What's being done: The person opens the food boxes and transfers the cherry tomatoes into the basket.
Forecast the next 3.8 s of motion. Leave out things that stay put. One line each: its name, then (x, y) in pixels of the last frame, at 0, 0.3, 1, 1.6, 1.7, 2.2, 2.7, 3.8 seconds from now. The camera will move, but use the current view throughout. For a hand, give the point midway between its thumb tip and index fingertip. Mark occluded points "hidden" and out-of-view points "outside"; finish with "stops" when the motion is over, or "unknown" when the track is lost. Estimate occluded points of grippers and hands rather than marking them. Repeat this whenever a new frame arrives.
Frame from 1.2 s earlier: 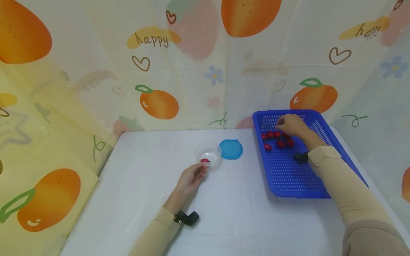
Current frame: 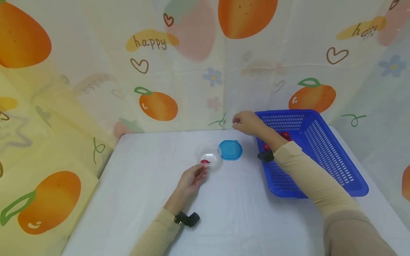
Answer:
red cherry tomato: (204, 162) (204, 162) (204, 162) (204, 162) (204, 162) (204, 161) (204, 160) (212, 144)
right hand: (229, 125) (217, 132) (202, 151) (200, 160) (199, 160) (199, 162) (199, 161) (207, 145)

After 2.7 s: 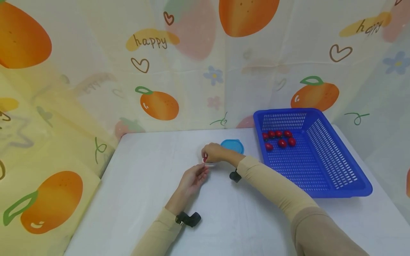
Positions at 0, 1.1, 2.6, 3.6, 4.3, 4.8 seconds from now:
red cherry tomato: (206, 159) (213, 144) (245, 127) (267, 128) (274, 137) (272, 142)
right hand: (200, 161) (208, 145) (239, 128) (261, 129) (266, 140) (267, 145)

